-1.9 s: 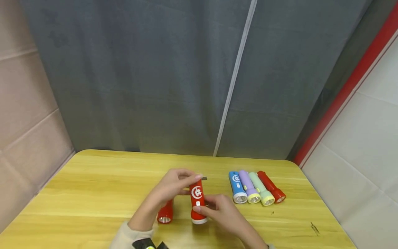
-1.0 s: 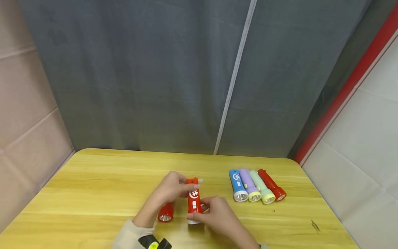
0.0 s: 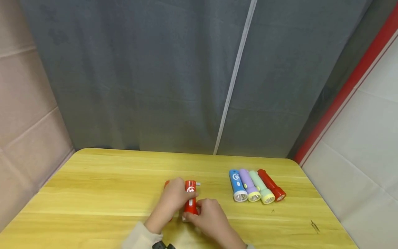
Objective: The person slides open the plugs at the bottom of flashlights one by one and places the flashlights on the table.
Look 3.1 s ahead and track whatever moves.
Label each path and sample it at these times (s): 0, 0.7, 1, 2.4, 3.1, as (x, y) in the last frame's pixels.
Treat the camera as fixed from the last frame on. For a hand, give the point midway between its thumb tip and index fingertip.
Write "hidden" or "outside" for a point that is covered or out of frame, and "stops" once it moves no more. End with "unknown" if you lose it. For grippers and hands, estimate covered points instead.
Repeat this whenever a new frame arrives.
left hand: (192, 196) (191, 198) (190, 197) (188, 193) (208, 185)
right hand: (187, 219) (188, 218) (188, 218) (209, 195) (230, 183)

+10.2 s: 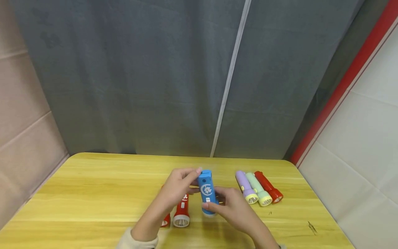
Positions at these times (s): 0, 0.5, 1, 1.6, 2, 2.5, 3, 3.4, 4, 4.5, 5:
left hand: (204, 173) (203, 176) (204, 176) (204, 178) (205, 178) (205, 179) (204, 179) (205, 181) (203, 184) stops
right hand: (202, 201) (202, 202) (202, 201) (202, 203) (201, 203) (201, 204) (201, 205) (202, 206) (201, 208) stops

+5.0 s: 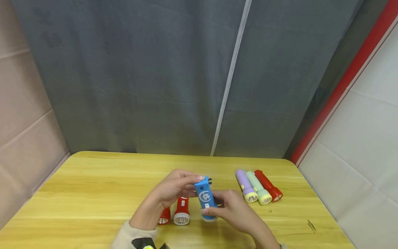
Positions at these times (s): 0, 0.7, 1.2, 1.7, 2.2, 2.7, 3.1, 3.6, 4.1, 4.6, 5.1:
left hand: (205, 184) (206, 185) (205, 185) (205, 186) (207, 179) (207, 179) (206, 182) (206, 188) (203, 196) stops
right hand: (200, 208) (201, 208) (200, 210) (200, 210) (202, 204) (202, 203) (203, 206) (205, 211) (203, 215) stops

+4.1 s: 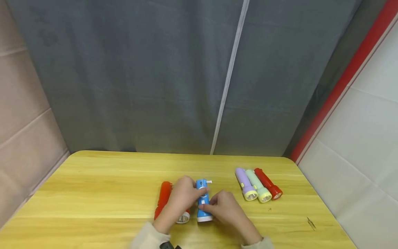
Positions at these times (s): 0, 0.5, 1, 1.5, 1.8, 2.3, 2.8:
left hand: (203, 195) (204, 196) (203, 196) (202, 196) (202, 196) (205, 194) (215, 188)
right hand: (203, 213) (204, 213) (206, 212) (206, 213) (205, 214) (207, 207) (228, 189)

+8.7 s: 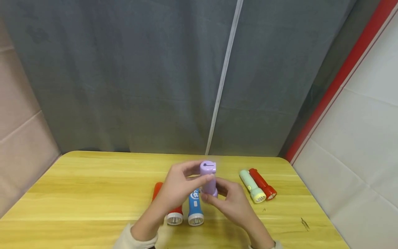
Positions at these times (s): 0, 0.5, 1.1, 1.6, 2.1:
purple flashlight with yellow rim: (209, 179) (207, 182) (206, 184) (206, 186) (206, 187)

